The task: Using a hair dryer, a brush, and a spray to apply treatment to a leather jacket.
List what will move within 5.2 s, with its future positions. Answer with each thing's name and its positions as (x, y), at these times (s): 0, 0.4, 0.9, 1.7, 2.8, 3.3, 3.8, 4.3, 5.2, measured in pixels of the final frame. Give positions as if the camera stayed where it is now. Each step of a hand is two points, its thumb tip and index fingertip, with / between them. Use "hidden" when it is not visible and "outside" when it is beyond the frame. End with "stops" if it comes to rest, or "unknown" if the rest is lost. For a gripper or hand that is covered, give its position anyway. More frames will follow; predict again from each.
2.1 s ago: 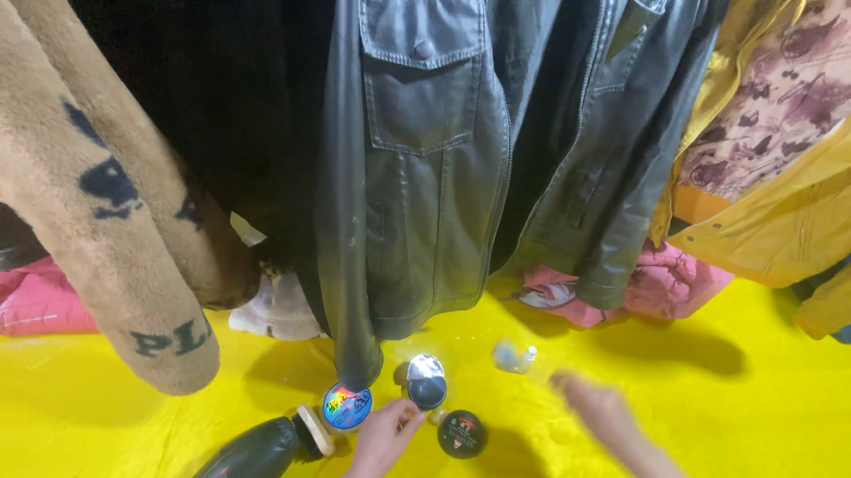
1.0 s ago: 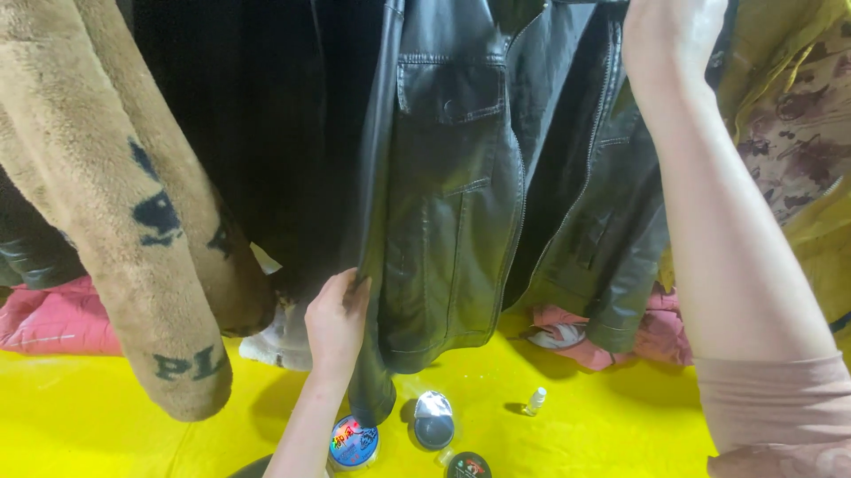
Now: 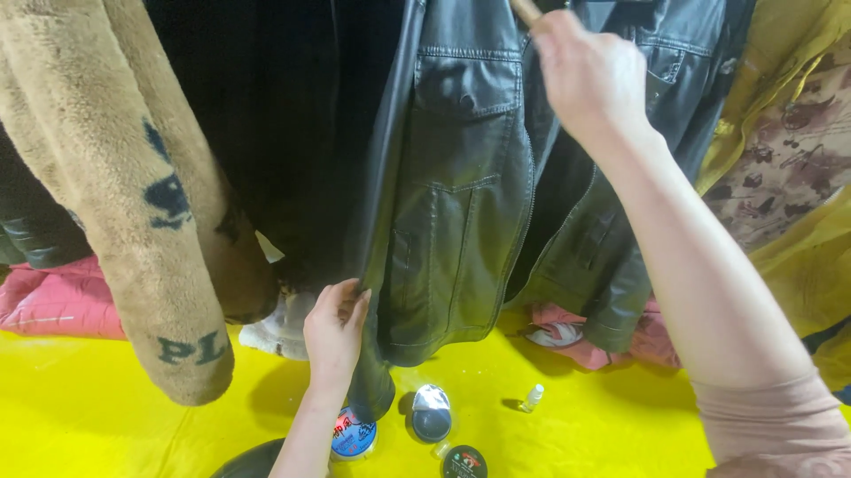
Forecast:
wooden stick applicator with blue-white padded tip: (527, 11) (653, 9) (656, 30) (613, 30) (554, 81) (532, 42) (515, 72) (498, 90) (584, 63)
left hand: (368, 298)/(362, 285) (367, 297)/(360, 283) (370, 299)/(361, 287) (371, 301)/(362, 289) (366, 302)/(361, 290) (369, 302)/(361, 291) (368, 304)/(362, 292) (356, 302)/(351, 292) (341, 306)/(327, 290)
right hand: (566, 24)/(559, 14) (640, 42)/(634, 34) (640, 68)/(634, 73) (620, 85)/(616, 71) (580, 125)/(583, 130) (545, 79)/(542, 80) (538, 126)/(539, 122) (539, 142)/(542, 138) (599, 90)/(595, 100)

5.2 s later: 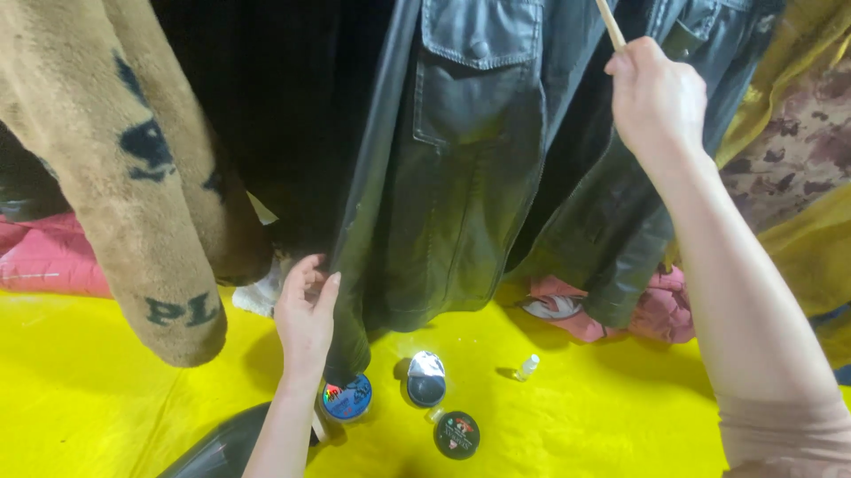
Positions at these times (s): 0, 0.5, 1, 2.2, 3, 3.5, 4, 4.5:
wooden stick applicator with blue-white padded tip: (609, 23) (658, 3) hidden (551, 11) (512, 73) (555, 55) (503, 112) (563, 23)
black leather jacket: (512, 139) (517, 145) (518, 141) (518, 146) (518, 144) (521, 143) (519, 143) (528, 148)
left hand: (336, 277)/(322, 259) (342, 285)/(334, 274) (352, 287)/(345, 279) (345, 292)/(341, 290) (330, 280)/(303, 256) (440, 205)/(403, 136) (441, 160)/(378, 118) (438, 162)/(432, 157)
right hand: (623, 54)/(616, 66) (660, 31)/(660, 37) outside (561, 63)/(561, 50) (571, 138)/(561, 105) (590, 117)/(588, 109) (554, 143)/(557, 142) (586, 86)/(591, 90)

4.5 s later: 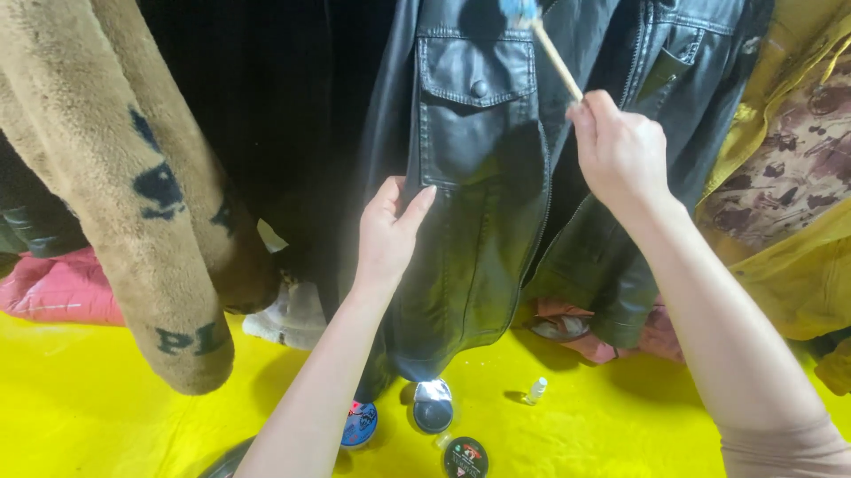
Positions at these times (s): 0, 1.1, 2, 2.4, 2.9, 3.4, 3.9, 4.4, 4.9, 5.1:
wooden stick applicator with blue-white padded tip: (551, 50) (508, 154) (544, 107) (465, 175) (516, 153) (535, 161) (500, 146) (524, 123) (577, 407) (565, 417)
black leather jacket: (521, 170) (516, 177) (517, 176) (520, 175) (518, 174) (516, 172) (514, 173) (513, 172) (510, 200) (504, 207)
left hand: (434, 187)/(428, 182) (397, 188)/(400, 185) (409, 231)/(397, 217) (410, 258)/(394, 234) (400, 269)/(388, 241) (383, 256)/(387, 245) (372, 254)/(378, 247) (389, 271)/(386, 262) (404, 326)/(381, 316) (403, 340)/(386, 329)
right hand: (576, 108)/(583, 111) (563, 181)/(566, 188) (568, 164)/(581, 167) (520, 212)/(522, 206) (563, 197)/(564, 200) (578, 197)/(582, 201) (560, 166)/(564, 167) (569, 172)/(571, 175) (595, 443)/(594, 448) (589, 447)/(607, 430)

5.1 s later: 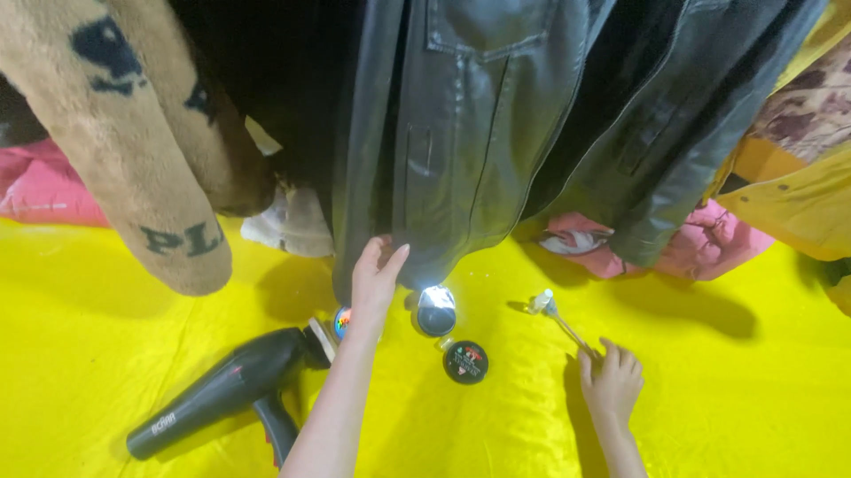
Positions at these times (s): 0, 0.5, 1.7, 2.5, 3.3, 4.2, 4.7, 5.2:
wooden stick applicator with blue-white padded tip: (564, 327) (615, 322) (543, 320) (590, 311) (467, 324) (569, 250) outside outside
black leather jacket: (529, 100) (511, 122) (511, 122) (511, 122) (511, 122) (511, 122) (511, 122) (559, 60)
left hand: (408, 248)/(391, 237) (429, 316)/(401, 282) (456, 351)/(448, 339) (410, 305)/(409, 298) (396, 320)/(396, 298) (400, 294)/(394, 276) (402, 178)/(345, 129) (380, 165)/(376, 145)
right hand: (583, 354)/(603, 340) (624, 358)/(625, 349) (556, 352)/(551, 344) (563, 333)/(577, 321) (498, 342)/(491, 334) (591, 296)/(569, 284) outside outside

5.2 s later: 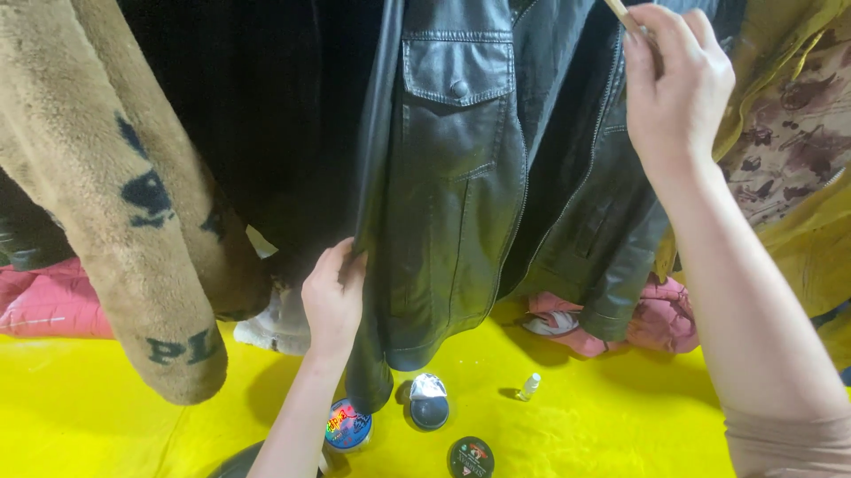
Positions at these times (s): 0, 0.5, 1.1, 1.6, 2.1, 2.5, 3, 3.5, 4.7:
wooden stick applicator with blue-white padded tip: (620, 12) hidden hidden outside outside outside outside outside outside
left hand: (363, 260)/(359, 243) (361, 304)/(353, 289) (370, 325)/(357, 309) (372, 140)/(370, 119) (364, 141)/(371, 134) (372, 157)/(369, 141) (372, 163)/(378, 149) (367, 168)/(363, 150) (368, 174)/(356, 156)
right hand: (636, 34)/(634, 14) outside outside outside outside outside outside (554, 20)/outside (611, 41)/(605, 27)

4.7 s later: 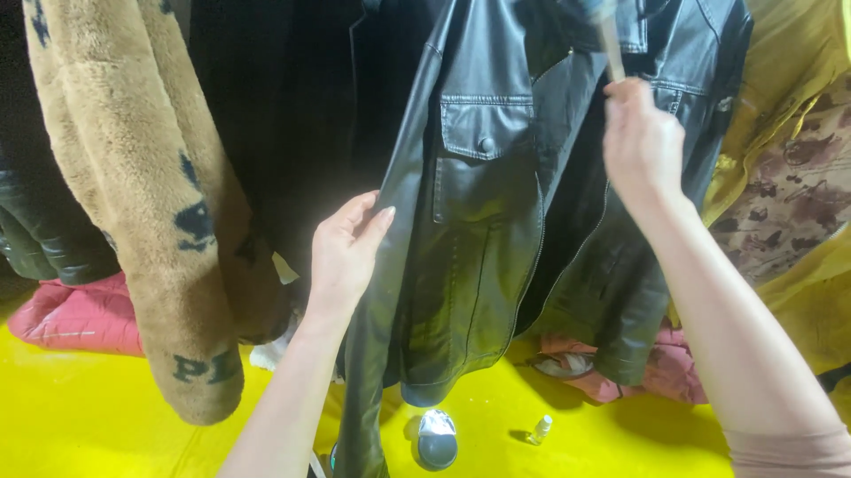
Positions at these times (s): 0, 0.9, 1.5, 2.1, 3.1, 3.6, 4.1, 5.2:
wooden stick applicator with blue-white padded tip: (610, 40) (613, 35) (583, 27) (545, 55) (610, 72) (601, 69) (634, 50) (578, 30)
left hand: (393, 214)/(383, 196) (391, 220)/(382, 202) (392, 219)/(382, 203) (396, 248)/(391, 222) unknown
right hand: (618, 103)/(613, 91) (613, 86)/(608, 81) (593, 73)/(587, 63) (566, 102)/(557, 99) (614, 114)/(599, 114) (605, 117)/(589, 117) (638, 87)/(637, 82) (576, 56)/(579, 55)

